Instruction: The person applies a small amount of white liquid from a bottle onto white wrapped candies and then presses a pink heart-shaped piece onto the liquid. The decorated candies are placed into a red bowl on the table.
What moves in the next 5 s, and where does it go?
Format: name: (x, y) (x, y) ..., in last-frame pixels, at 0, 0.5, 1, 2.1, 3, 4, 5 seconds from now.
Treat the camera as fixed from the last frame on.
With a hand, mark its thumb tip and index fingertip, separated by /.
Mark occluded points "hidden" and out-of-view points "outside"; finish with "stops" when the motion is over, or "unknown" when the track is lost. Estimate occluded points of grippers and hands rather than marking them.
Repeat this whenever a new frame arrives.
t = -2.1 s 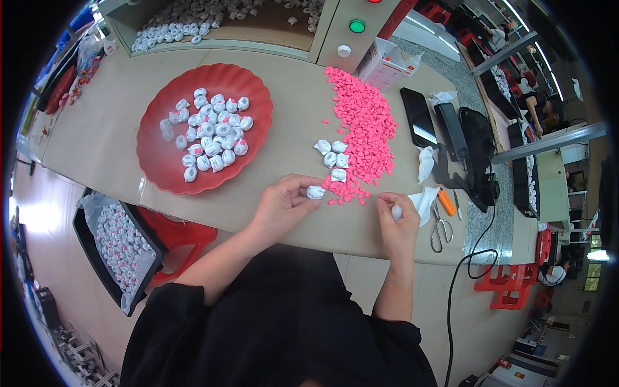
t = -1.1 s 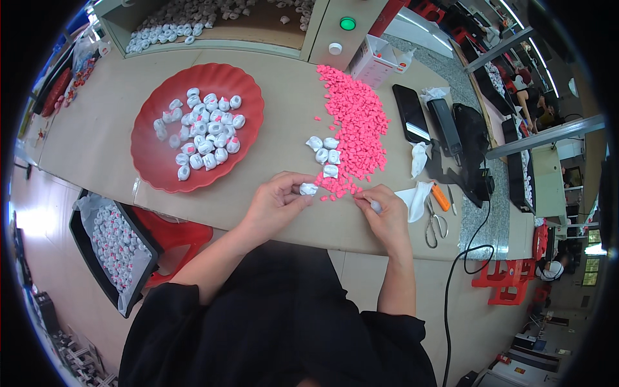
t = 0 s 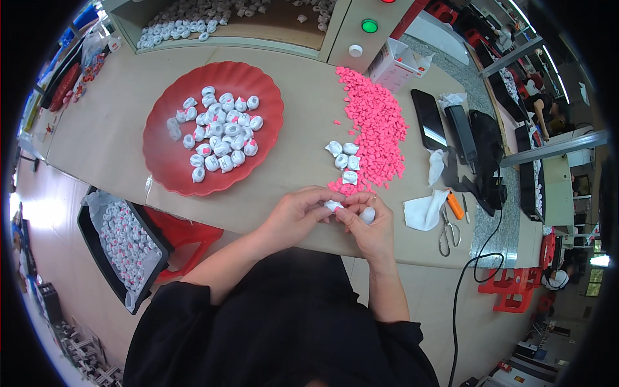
small glue bottle: (368, 215) (363, 219) (354, 223) (368, 215) (359, 229) (376, 218) (372, 218)
left hand: (328, 211)/(340, 200) (330, 203)/(338, 190) (330, 204)/(339, 192) (332, 196)/(339, 204) (334, 207)/(346, 203) (344, 217)/(343, 214) (340, 210)/(348, 197)
right hand: (339, 209)/(346, 202) (340, 206)/(340, 196) (337, 210)/(339, 203) (345, 203)/(343, 199) (341, 214)/(344, 207) (356, 213)/(355, 214) (350, 208)/(350, 204)

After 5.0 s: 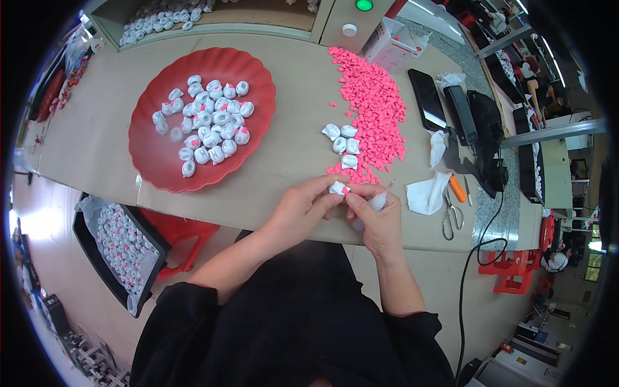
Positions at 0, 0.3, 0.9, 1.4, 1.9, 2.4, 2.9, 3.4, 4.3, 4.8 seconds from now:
small glue bottle: (374, 205) (370, 212) (363, 224) (366, 218) (371, 202) (410, 186) (384, 206) (381, 208) stops
white wrapped candy: (339, 189) (333, 189) (334, 194) (252, 141) (204, 168) stops
white wrapped candy: (339, 145) (339, 145) (339, 145) (339, 145) (340, 143) (330, 180) stops
pink heart-shaped piece: (345, 192) (340, 194) (340, 199) (261, 138) hidden hidden hidden hidden hidden hidden
left hand: (340, 197)/(348, 183) (339, 198)/(347, 181) (332, 203)/(343, 184) (260, 158)/(249, 135) (339, 148)/(341, 132) (332, 191)/(330, 170) (332, 192)/(330, 175) stops
right hand: (351, 195)/(350, 190) (345, 201)/(346, 193) (345, 206)/(349, 198) (369, 197)/(370, 186) (375, 198)/(372, 177) (416, 188)/(410, 176) (383, 211)/(388, 196) (377, 212)/(384, 197) (376, 212)/(384, 196) (371, 212)/(384, 199)

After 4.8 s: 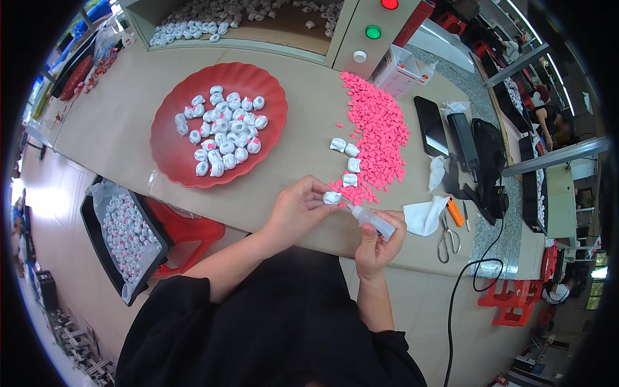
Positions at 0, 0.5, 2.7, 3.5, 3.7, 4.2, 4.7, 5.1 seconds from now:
small glue bottle: (373, 222) (375, 221) (400, 218) (368, 218) (364, 220) (358, 224) (349, 227) (374, 221)
pink heart-shaped piece: hidden hidden (373, 203) (339, 208) (336, 206) (335, 204) (336, 205) (341, 198)
left hand: (334, 206)/(332, 193) (332, 205)/(330, 192) (332, 206)/(335, 188) (331, 210)/(342, 198) (330, 207)/(340, 197) (333, 202)/(340, 193) (333, 202)/(339, 195) (332, 194)/(338, 195)
right hand: (365, 225)/(379, 214) (369, 222)/(380, 214) (370, 207)/(373, 202) (342, 210)/(347, 205) (340, 207)/(343, 203) (338, 211)/(341, 202) (340, 210)/(342, 205) (351, 205)/(350, 200)

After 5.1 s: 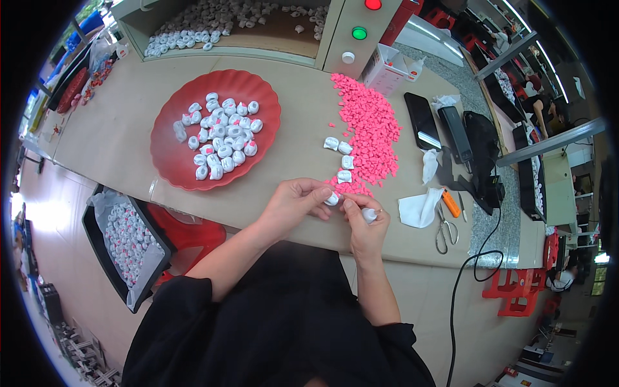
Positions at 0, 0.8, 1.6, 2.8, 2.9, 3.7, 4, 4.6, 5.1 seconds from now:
small glue bottle: (369, 215) (386, 205) (374, 212) (369, 213) (370, 213) (372, 214) (372, 213) (400, 206) (394, 215)
white wrapped candy: (344, 176) hidden (325, 194) stops
left hand: (327, 191)/(333, 192) (340, 186)/(348, 173) (328, 202)/(327, 188) stops
right hand: (347, 201)/(345, 196) (383, 204)/(388, 191) (369, 214)/(376, 203) (359, 215)/(370, 204) (359, 216)/(370, 204) (360, 215)/(372, 205) (363, 213)/(372, 203) (396, 207)/(401, 197) (378, 204)/(382, 203)

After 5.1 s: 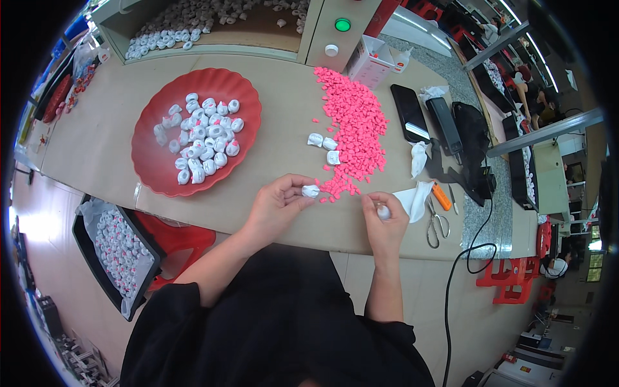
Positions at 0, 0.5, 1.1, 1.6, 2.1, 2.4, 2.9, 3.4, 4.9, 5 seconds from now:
small glue bottle: (383, 211) (364, 206) (351, 214) (346, 210) (341, 215) (334, 220) (351, 211) (346, 213) (368, 197) (378, 195)
white wrapped candy: (315, 140) (315, 140) (315, 140) (315, 140) (315, 140) (315, 140) (315, 140) (315, 140) (306, 160) (305, 180)
left hand: (312, 201)/(314, 184) (313, 203)/(317, 184) (312, 206)/(323, 191) (312, 200)/(320, 188) (312, 196)/(319, 185) (313, 196)/(319, 187) (312, 189)/(317, 187) (312, 195)/(316, 185) (307, 169)/(313, 146) (307, 187)/(309, 166)
right hand: (366, 200)/(370, 199) (357, 197)/(360, 193) (324, 205)/(330, 202) (321, 200)/(323, 193) (321, 203)/(323, 194) (320, 205)/(323, 197) (328, 198)/(326, 192) (324, 200)/(324, 190) (367, 200)/(371, 185) (372, 200)/(382, 185)

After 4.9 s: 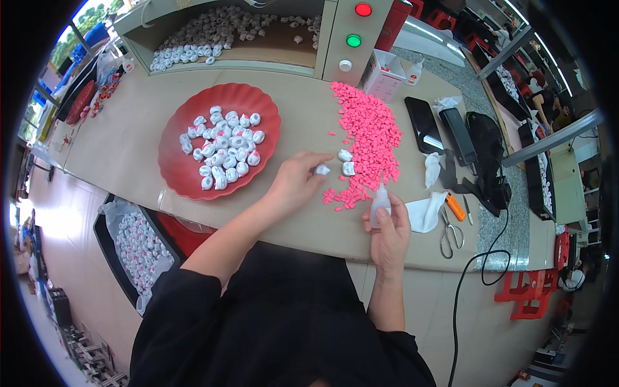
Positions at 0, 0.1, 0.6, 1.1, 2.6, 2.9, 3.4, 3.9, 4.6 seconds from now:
small glue bottle: (381, 206) (391, 204) (372, 214) (367, 217) (364, 218) (366, 217) (368, 217) (368, 217) (411, 210)
white wrapped candy: (322, 170) (321, 189) (324, 197) stops
left hand: (323, 179)/(329, 157) (323, 195)/(325, 176) (325, 206)/(327, 189) stops
right hand: (380, 209)/(384, 194) (385, 209)/(394, 194) (368, 215)/(376, 204) (361, 219)/(372, 209) (353, 220)/(370, 211) (355, 219)/(371, 210) (359, 217)/(371, 210) (361, 217)/(371, 210) (396, 213)/(413, 202)

